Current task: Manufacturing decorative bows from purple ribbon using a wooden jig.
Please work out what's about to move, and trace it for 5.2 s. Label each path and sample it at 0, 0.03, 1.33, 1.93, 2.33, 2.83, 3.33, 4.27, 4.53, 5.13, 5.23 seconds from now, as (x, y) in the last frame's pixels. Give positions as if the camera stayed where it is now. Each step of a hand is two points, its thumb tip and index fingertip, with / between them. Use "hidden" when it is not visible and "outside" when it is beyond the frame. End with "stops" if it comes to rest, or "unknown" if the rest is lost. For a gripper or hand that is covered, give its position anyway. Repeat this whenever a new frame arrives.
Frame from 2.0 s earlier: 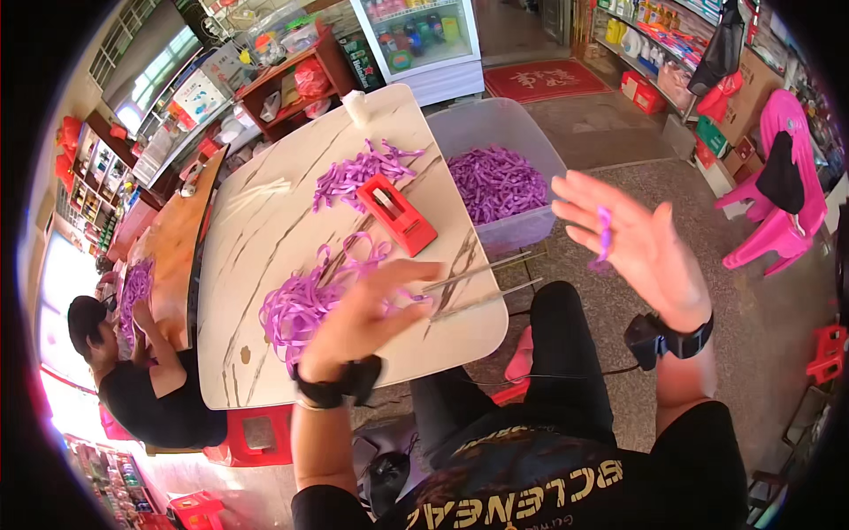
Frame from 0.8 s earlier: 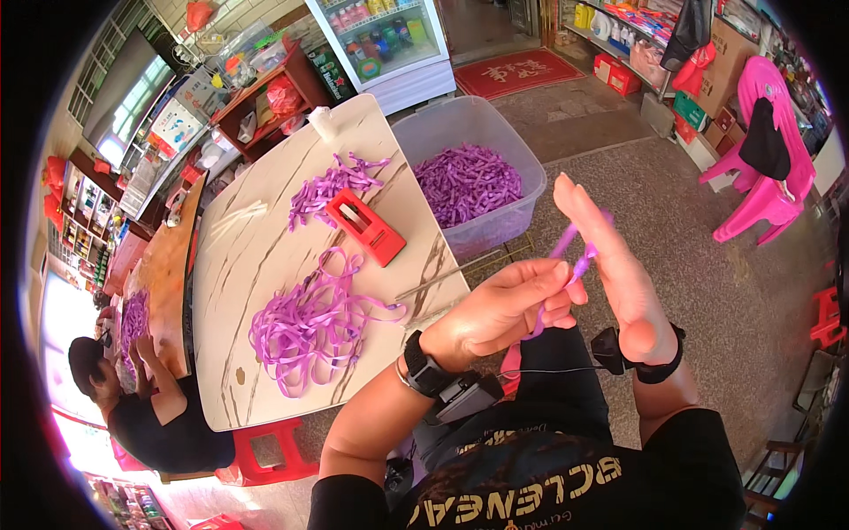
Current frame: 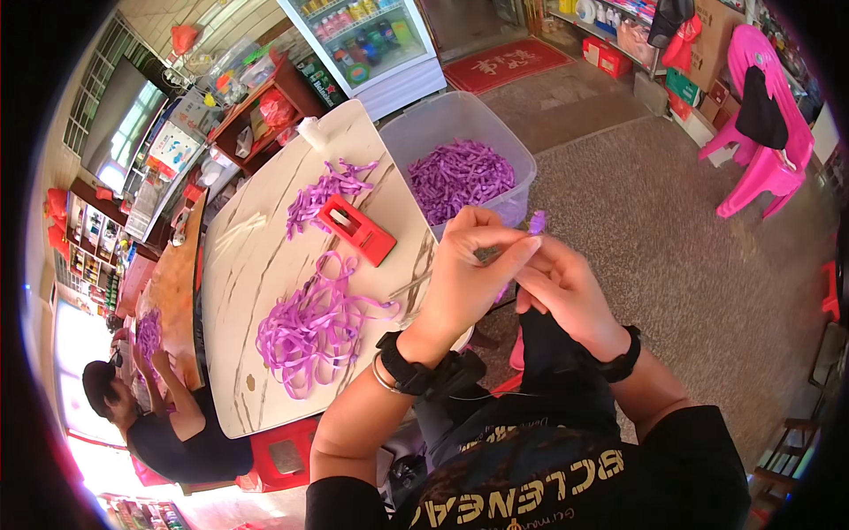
purple ribbon loop: (536, 225) (536, 226) (472, 281) (474, 307) (488, 321) (524, 276) (481, 269) (506, 322) (512, 333) stops
left hand: (520, 243)/(524, 245) (518, 243)/(521, 245) (372, 286)/(374, 299) (455, 301)/(458, 316) (475, 323)/(474, 327) (471, 259)/(473, 251) (463, 252)/(461, 249) (471, 253)/(466, 251) stops
right hand: (521, 274)/(515, 255) (518, 277)/(509, 265) (565, 287)/(561, 280) (489, 308)/(480, 285) (500, 308)/(506, 321) (529, 246)/(527, 260) (492, 267)/(486, 272) (549, 400)/(550, 397) (559, 428)/(558, 421) (563, 423)/(565, 416) (565, 426)/(566, 420)

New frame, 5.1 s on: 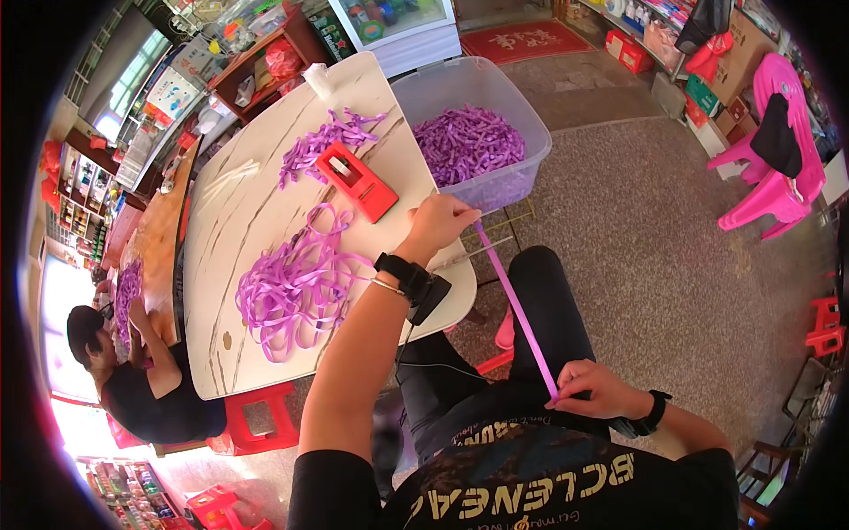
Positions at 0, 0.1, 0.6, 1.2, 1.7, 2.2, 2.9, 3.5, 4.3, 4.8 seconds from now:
purple ribbon loop: (516, 309) (516, 308) (517, 251) (460, 193) (486, 255) (499, 278) (476, 216) (485, 245) (476, 223) (487, 244)
left hand: (477, 217)/(469, 219) (477, 217)/(469, 219) (476, 219)/(470, 222) (463, 220)/(458, 224) (477, 221)/(471, 220) (473, 224)/(468, 222) (454, 212)/(454, 215) (472, 222)/(466, 217) (463, 210)/(460, 213) (477, 221)/(471, 219)
right hand: (556, 411)/(559, 405) (559, 415)/(561, 409) (558, 270)/(530, 254) (439, 129)/(428, 142) (480, 249)/(491, 254) (530, 331)/(522, 342) (469, 174)/(454, 186) (490, 229)/(477, 234) (473, 194)/(459, 197) (482, 231)/(471, 233)

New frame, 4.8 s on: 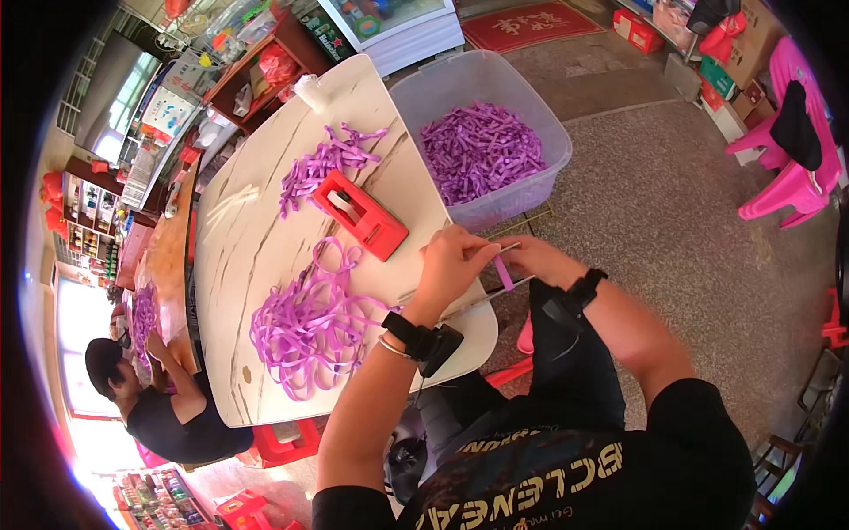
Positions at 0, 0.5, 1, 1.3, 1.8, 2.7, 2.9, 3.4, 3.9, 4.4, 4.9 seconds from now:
small piece of clear tape: hidden hidden hidden hidden hidden hidden (361, 220) (386, 242) (409, 231) (506, 268) hidden
left hand: (492, 251)/(486, 248) (494, 253)/(483, 254) (495, 253)/(483, 252) (486, 253)/(483, 250) (482, 305)/(514, 299) (457, 294)/(513, 298) (456, 294)/(511, 296) (454, 293)/(516, 297) stops
right hand: (498, 255)/(487, 257) (508, 286)/(508, 292) (510, 288)/(505, 288) (511, 292)/(504, 296) (512, 292)/(508, 301) (375, 209)/(381, 210) (355, 218)/(364, 222) (385, 247)/(394, 247) (420, 240)/(429, 234) (508, 270)/(515, 264) (513, 271)/(520, 256)

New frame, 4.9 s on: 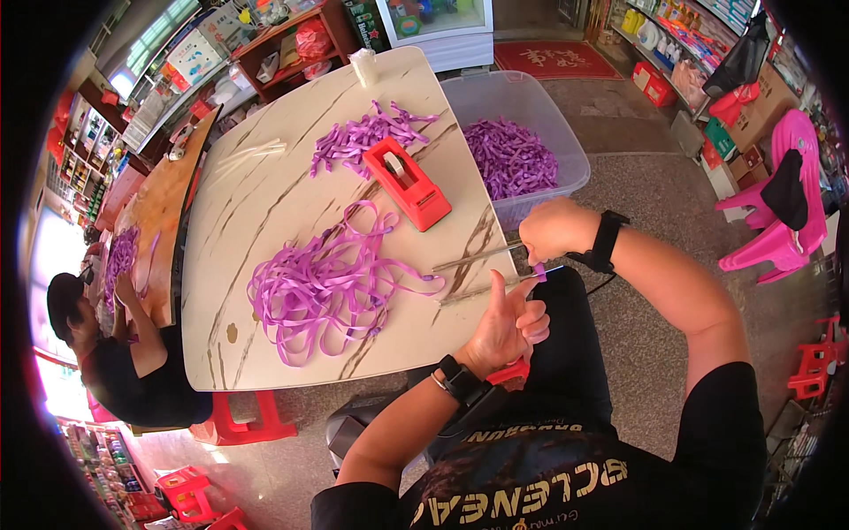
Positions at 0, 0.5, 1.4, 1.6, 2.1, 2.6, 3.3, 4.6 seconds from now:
right hand: (539, 263)/(546, 252) (541, 258)/(558, 232) (523, 268)/(518, 271) (530, 263)/(530, 268) (544, 249)/(537, 259) (539, 257)/(532, 263) (523, 257)/(514, 271) (534, 244)/(515, 254)

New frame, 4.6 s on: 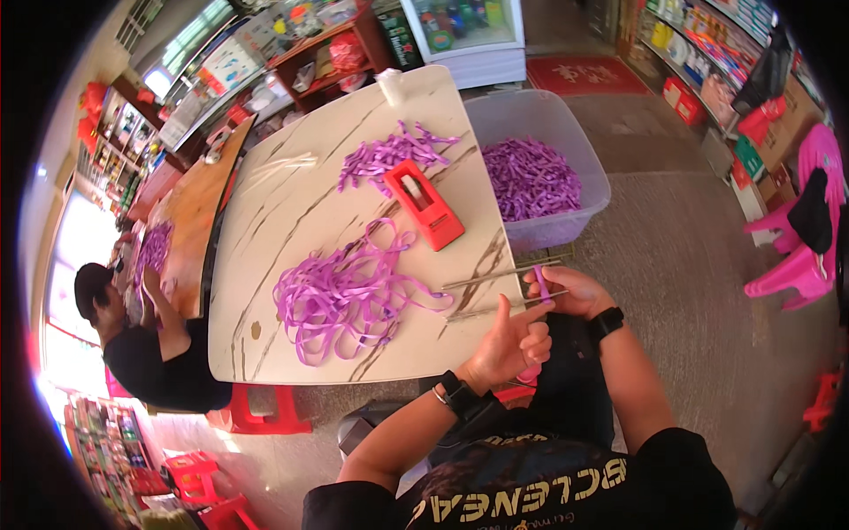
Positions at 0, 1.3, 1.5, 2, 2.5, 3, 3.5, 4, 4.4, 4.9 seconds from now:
purple ribbon loop: hidden (353, 249) (364, 228) (475, 337) (544, 341) (558, 337) (585, 325) (597, 282) (562, 291) (559, 313)
left hand: (501, 294)/(558, 304) (336, 239)/(342, 248) (327, 221)/(336, 238) (396, 261)/(399, 262) (504, 368)/(529, 325) (533, 379)/(559, 355) (568, 338)/(578, 352) (591, 315)/(600, 306) (563, 281)/(587, 302) (473, 311)/(476, 350)
right hand: (545, 267)/(527, 276) (483, 183)/(465, 176) (488, 231)/(456, 195) (566, 356)/(535, 370) (596, 318)/(578, 311) (610, 311)/(589, 316) (600, 307)/(584, 296) (560, 341)/(554, 325) (567, 356)/(560, 351) (638, 305)/(635, 291)

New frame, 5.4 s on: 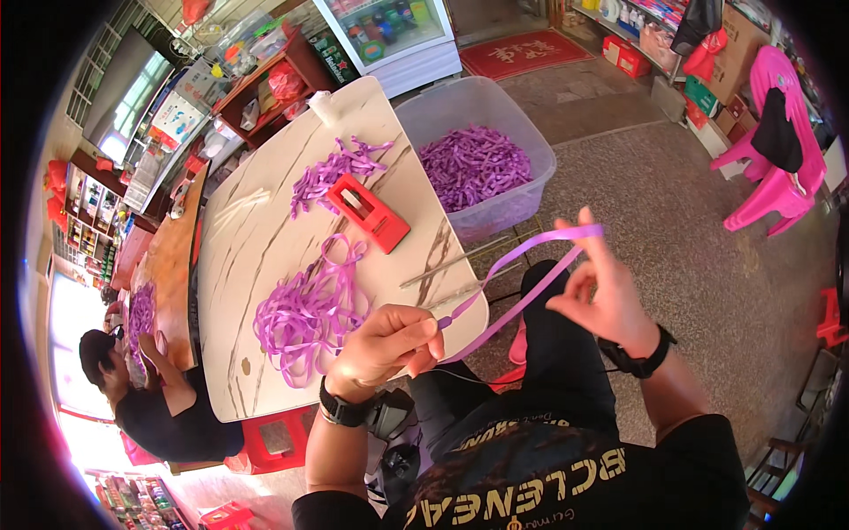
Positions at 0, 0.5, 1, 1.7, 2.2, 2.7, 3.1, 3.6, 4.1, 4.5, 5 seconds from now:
purple ribbon loop: (517, 272) (525, 333) (528, 319) (525, 341) (541, 300) (492, 249) (496, 280) (518, 305) (525, 328) stops
left hand: (430, 319)/(437, 353) (474, 337)/(476, 371) (494, 326)/(492, 326) (514, 334)/(505, 345) (514, 290)/(520, 273) (477, 241)/(477, 233) (486, 247)/(481, 242) stops
right hand: (560, 305)/(586, 208) (500, 341)/(495, 322) (515, 305)/(524, 313) (539, 327)/(543, 335) (556, 292)/(556, 308) (506, 261)/(500, 267) (502, 271)/(497, 277) (555, 371)/(554, 373) (568, 428)/(573, 420) (570, 431)/(577, 424) (570, 428)/(568, 426)

